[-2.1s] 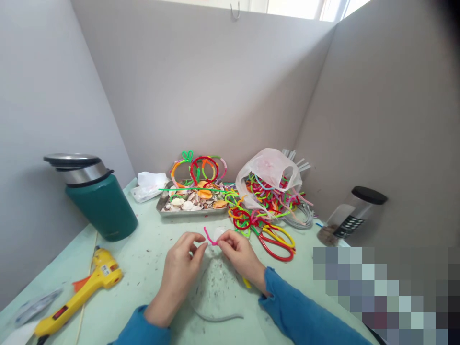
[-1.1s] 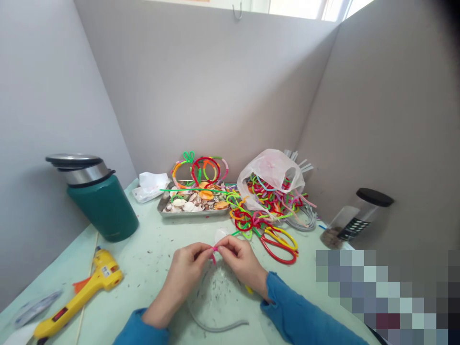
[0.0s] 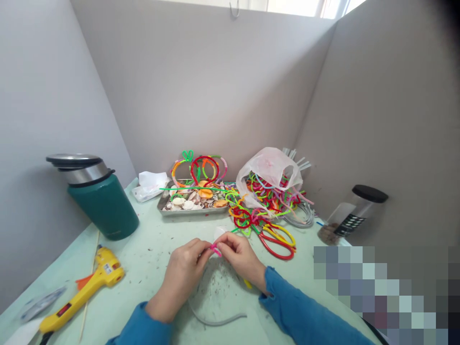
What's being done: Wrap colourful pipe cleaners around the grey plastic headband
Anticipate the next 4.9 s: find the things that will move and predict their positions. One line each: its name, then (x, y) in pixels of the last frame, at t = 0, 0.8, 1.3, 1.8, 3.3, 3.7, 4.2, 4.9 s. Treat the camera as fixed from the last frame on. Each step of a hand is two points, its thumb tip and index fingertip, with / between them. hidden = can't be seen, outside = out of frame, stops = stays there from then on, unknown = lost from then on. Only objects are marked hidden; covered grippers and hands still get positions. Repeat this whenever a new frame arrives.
pink pipe cleaner: (215, 249) (212, 240) (214, 241) (213, 246) (212, 248) (213, 243) stops
left hand: (211, 250)/(213, 251) (207, 241)/(206, 241) (208, 247)/(215, 241) (213, 247)/(213, 255) (213, 246)/(208, 258) (209, 240)/(205, 249) (208, 246)/(215, 241) (212, 244)/(213, 243)

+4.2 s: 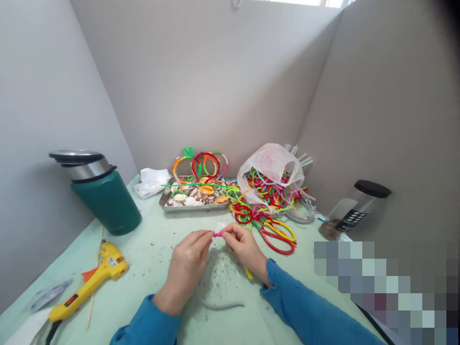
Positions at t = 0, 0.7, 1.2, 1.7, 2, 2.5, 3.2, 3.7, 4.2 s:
grey plastic headband: (201, 265) (199, 266) (195, 267) (198, 267) (198, 268) (193, 268) (194, 266) (192, 271) (180, 286)
pink pipe cleaner: (217, 235) (216, 238) (215, 241) (214, 240) (215, 239) (213, 245) (216, 239) (214, 247) hidden
stained white tissue: (27, 329) (27, 329) (27, 329) (27, 329) (27, 329) (27, 329) (27, 329) outside outside
left hand: (209, 241)/(216, 236) (213, 239)/(214, 238) (215, 239)/(212, 252) (210, 244)/(212, 245) (211, 243)/(215, 243) (211, 244)/(210, 249) (149, 270)/(152, 274) outside outside
right hand: (223, 234)/(222, 238) (222, 238)/(219, 242) (220, 240)/(218, 244) (220, 238)/(219, 243) (221, 238)/(219, 242) (219, 242)/(217, 246) (220, 239)/(220, 242) (220, 239)/(218, 236) (190, 262)/(184, 264)

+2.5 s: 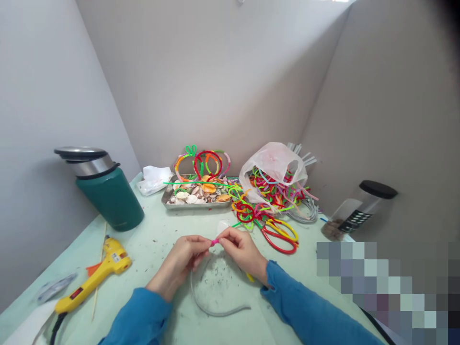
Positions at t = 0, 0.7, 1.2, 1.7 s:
grey plastic headband: (195, 265) (195, 263) (194, 268) (182, 283)
stained white tissue: (31, 325) (31, 325) outside outside
left hand: (213, 242)/(211, 247) (151, 267)/(155, 270) outside outside
right hand: (220, 240)/(218, 244) (222, 237)/(221, 240) (222, 237)/(219, 234) (192, 259)/(186, 261)

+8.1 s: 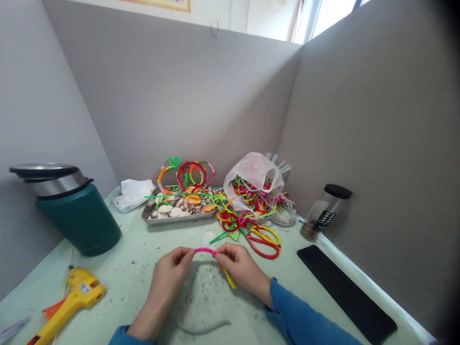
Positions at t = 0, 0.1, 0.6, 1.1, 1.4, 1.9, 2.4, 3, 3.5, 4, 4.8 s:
grey plastic headband: (180, 278) (179, 281) (186, 288) (186, 290) (190, 285) (191, 288) (189, 287) (188, 289) (187, 291) (188, 292) (182, 281)
pink pipe cleaner: (205, 250) (205, 252) (203, 259) (202, 266) (203, 266) (205, 266) (207, 266) hidden hidden hidden (205, 252)
right hand: (218, 255)/(215, 263) (216, 258)/(213, 265) (215, 265)/(213, 269) (214, 268)/(213, 275) (215, 266)/(214, 271) (216, 269)/(214, 274) (216, 267)/(215, 272) (216, 270)/(213, 276) (216, 273)/(214, 279) (215, 273)/(213, 279) (222, 252)/(221, 259)

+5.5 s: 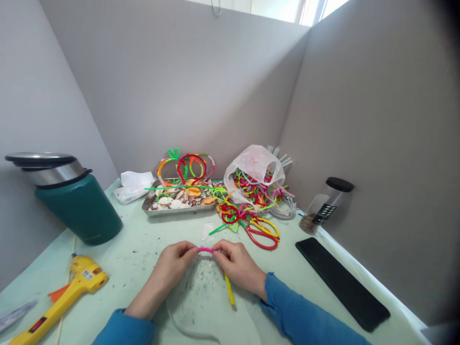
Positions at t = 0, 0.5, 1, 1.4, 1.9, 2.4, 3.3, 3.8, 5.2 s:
grey plastic headband: (181, 271) (180, 269) (176, 274) (175, 275) (174, 278) (177, 279) (178, 275) stops
pink pipe cleaner: (206, 249) (210, 255) (208, 263) (208, 266) (209, 268) (214, 269) (214, 265) stops
orange pipe cleaner: hidden hidden hidden hidden hidden hidden (199, 212) (199, 216) (188, 260)
lime green pipe cleaner: (220, 195) (220, 195) (220, 195) (219, 195) (217, 191) (202, 170) (174, 233) (162, 223) (160, 221)
red spiral pipe cleaner: (229, 214) (229, 214) (229, 214) (229, 214) (229, 214) (229, 214) (193, 215) (201, 204) (147, 231)
left hand: (201, 247)/(199, 255) (198, 248)/(201, 255) (199, 252)/(201, 256) (199, 253)/(202, 258) (197, 257)/(204, 259) (197, 254)/(205, 253) (181, 231)/(183, 243) (168, 231)/(167, 235) (186, 232)/(187, 231)
right hand: (215, 253)/(211, 258) (235, 233)/(231, 227) (235, 226)/(234, 229) (237, 184)/(234, 188) (214, 193)/(216, 199) (210, 183)/(208, 191) (200, 228)/(196, 224) (206, 208)/(209, 212) (189, 229)/(189, 237)

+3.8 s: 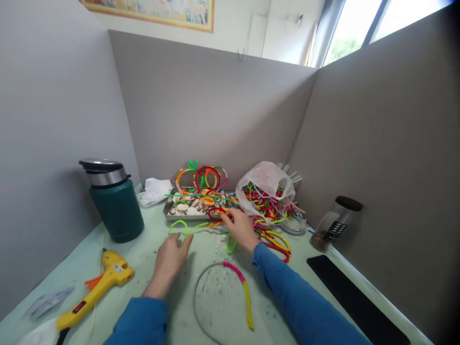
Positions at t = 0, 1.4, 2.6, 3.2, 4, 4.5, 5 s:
orange pipe cleaner: (216, 223) (210, 261) (209, 237) (207, 235) (211, 231) (222, 235) (227, 254)
red spiral pipe cleaner: (217, 213) (176, 232) stops
left hand: (189, 235)/(186, 239) (209, 235)/(207, 235) (212, 242)/(212, 235) (189, 226)/(192, 224) (192, 228)/(194, 232) (207, 241)/(207, 261) (207, 237)/(206, 238)
right hand: (223, 216)/(225, 221) (212, 232)/(211, 240) (217, 228)/(216, 237) (223, 224)/(218, 227) (236, 217)/(232, 218) (241, 214)/(238, 215) (222, 231)/(219, 235)

